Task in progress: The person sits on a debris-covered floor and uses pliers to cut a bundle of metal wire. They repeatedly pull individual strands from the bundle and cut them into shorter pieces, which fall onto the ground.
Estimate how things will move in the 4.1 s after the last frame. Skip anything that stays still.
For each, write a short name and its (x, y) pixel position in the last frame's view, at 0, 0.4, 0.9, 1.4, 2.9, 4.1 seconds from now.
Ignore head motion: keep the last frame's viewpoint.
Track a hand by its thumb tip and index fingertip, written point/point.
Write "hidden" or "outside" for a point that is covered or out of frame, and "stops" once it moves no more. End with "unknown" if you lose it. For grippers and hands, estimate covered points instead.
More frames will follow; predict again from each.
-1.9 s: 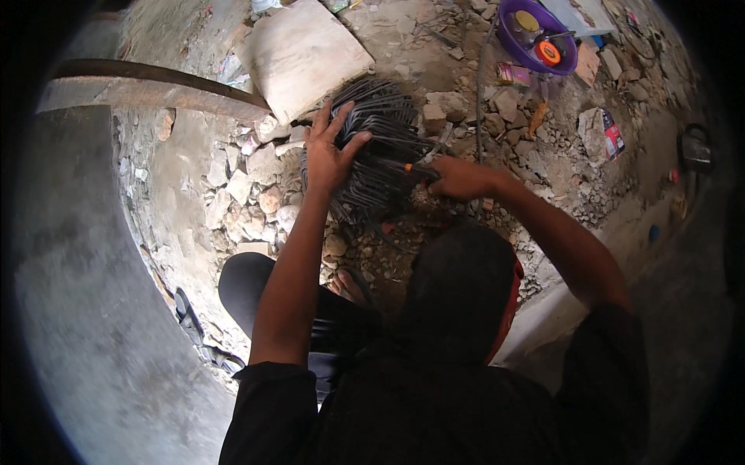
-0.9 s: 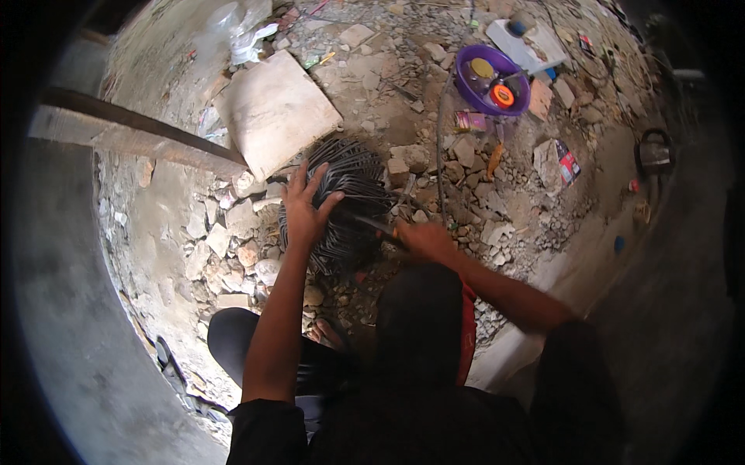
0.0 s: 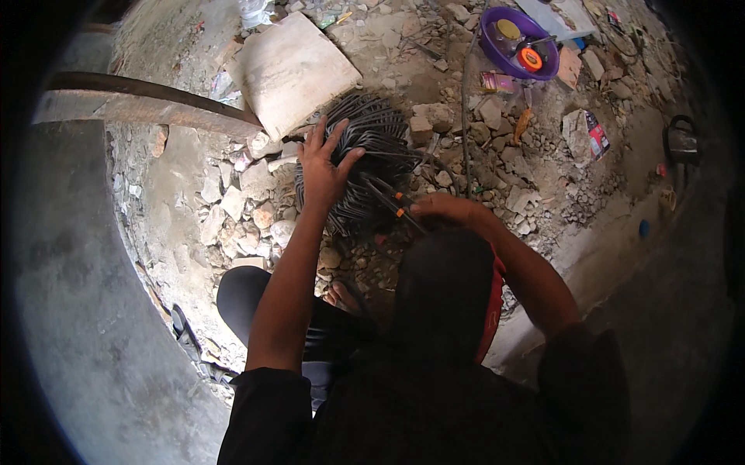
pliers with black and orange handles: (395, 201) (402, 170) (394, 205) (406, 179) (410, 191) (426, 191)
left hand: (365, 151)/(348, 121) (366, 154)/(349, 123) (368, 150)/(356, 121) (367, 147)/(350, 122) (396, 176)/(396, 137) (384, 128)/(373, 116)
right hand: (409, 215)/(403, 214) (427, 190)/(410, 166) (412, 209)/(402, 213) (422, 208)/(421, 172) (419, 211)/(410, 204) (444, 208)/(428, 185)

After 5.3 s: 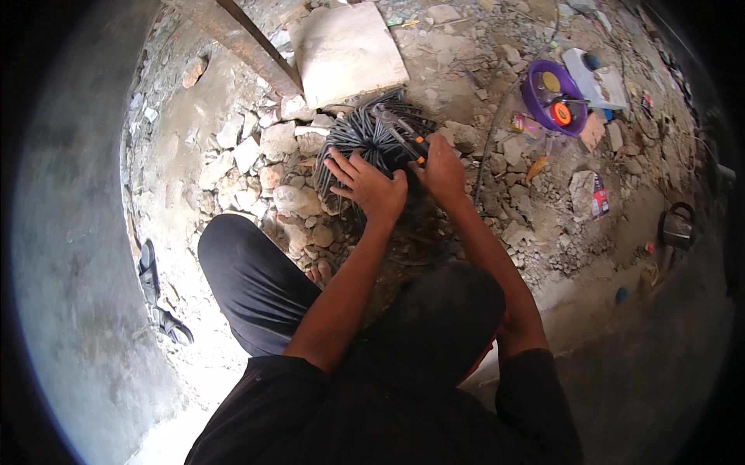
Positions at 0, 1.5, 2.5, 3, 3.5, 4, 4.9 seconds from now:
pliers with black and orange handles: (411, 142) (430, 192) (434, 180) (439, 204) (427, 206) (414, 213) (439, 197)
left hand: (395, 172)/(357, 152) (384, 180)/(372, 147) stops
right hand: (416, 162)/(431, 142) (435, 208)/(430, 202) (460, 196)/(461, 184) (444, 233)/(461, 208) (426, 235)/(434, 226) (424, 234)/(416, 221) (459, 223)/(453, 203)

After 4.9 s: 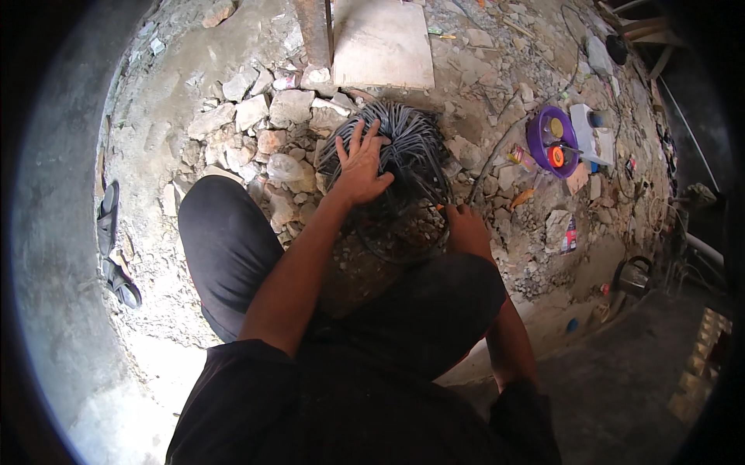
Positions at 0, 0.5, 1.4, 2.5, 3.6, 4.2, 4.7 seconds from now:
pliers with black and orange handles: (435, 202) (431, 195) (433, 195) (423, 201) (432, 213) (435, 221) (439, 223)
left hand: (388, 177)/(386, 141) (414, 177)/(400, 171) (391, 186)/(388, 176) (420, 197)/(419, 215) (442, 185)/(447, 204) (447, 211)/(449, 218) (446, 205)/(445, 217)
right hand: (449, 230)/(446, 211) (443, 224)/(439, 205) (435, 218)/(437, 210) (430, 234)/(423, 209) (436, 252)/(444, 231) (440, 260)/(457, 236) (437, 260)/(457, 245)

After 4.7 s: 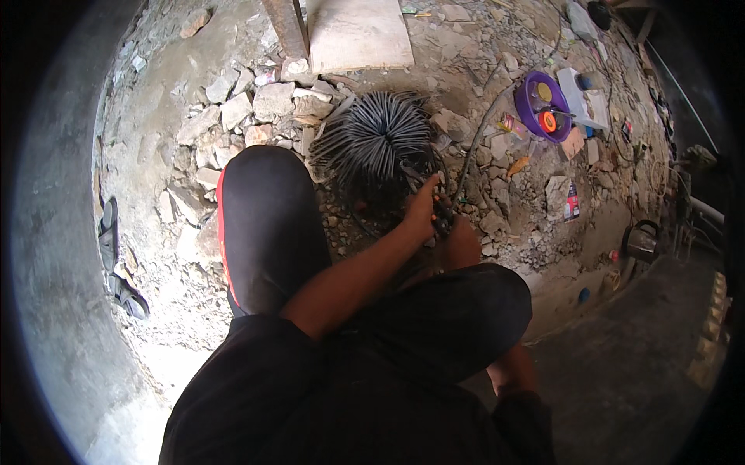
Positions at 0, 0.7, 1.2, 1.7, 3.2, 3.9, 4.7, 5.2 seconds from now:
pliers with black and orange handles: (431, 198) (420, 202) (430, 210) (402, 206) (421, 201) (419, 198) (428, 185) (424, 183)
left hand: (436, 178)/(436, 190) (435, 178)/(435, 193) (440, 207)/(427, 215) (420, 165)/(437, 139) (417, 147)/(423, 120) (417, 145)/(420, 110) stops
right hand: (434, 236)/(452, 219) (425, 246)/(442, 215) (436, 239)/(452, 218) (403, 225)/(397, 211) (431, 232)/(417, 208) (434, 228)/(418, 206) (448, 217)/(426, 199) (448, 216)/(423, 197)

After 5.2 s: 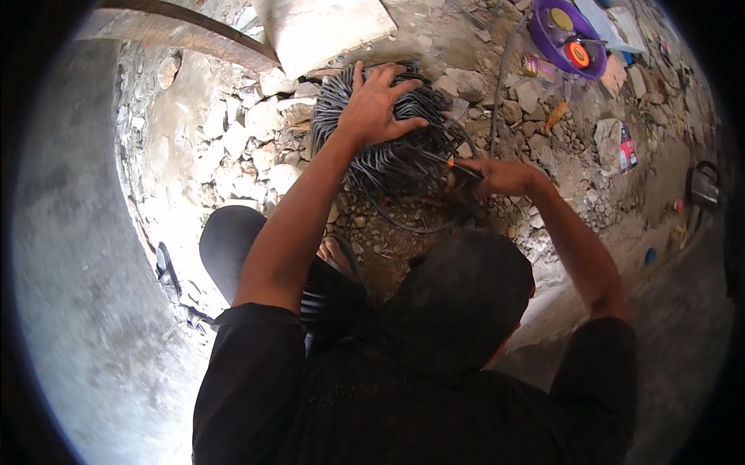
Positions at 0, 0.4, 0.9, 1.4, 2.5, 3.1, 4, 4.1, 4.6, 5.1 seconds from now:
pliers with black and orange handles: (448, 164) (446, 164) (430, 188) (429, 191) (447, 199) (451, 197) (459, 198) (466, 200) (473, 201) (450, 191)
right hand: (482, 199)/(452, 180) (468, 192)/(447, 170) (448, 222)/(452, 196) (436, 218)/(457, 191) (450, 232)/(469, 201) (457, 233)/(477, 199) (472, 220)/(479, 205) (472, 223)/(478, 210) (482, 229)/(481, 229) (463, 213)/(465, 217)

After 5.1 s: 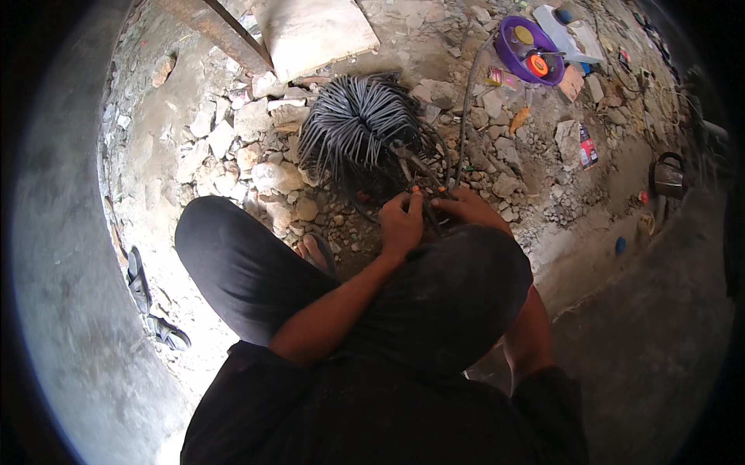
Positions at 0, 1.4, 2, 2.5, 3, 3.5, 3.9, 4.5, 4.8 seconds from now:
pliers with black and orange handles: (424, 185) (419, 196) (426, 211) (421, 189) (415, 187) (421, 191) (424, 193) (430, 198) (430, 202)
left hand: (417, 190)/(414, 203) (426, 170)/(431, 198) (418, 188)/(424, 206) (408, 191)/(405, 195) (400, 187)/(399, 194) (426, 176)/(437, 191) (433, 168)/(441, 187) stops
right hand: (436, 205)/(437, 211) (426, 216)/(433, 201) (440, 229)/(440, 214) (444, 206)/(436, 199) (436, 206)/(426, 199) (429, 221)/(439, 200) (435, 228)/(438, 212) (440, 235)/(452, 217) (435, 242)/(449, 214)

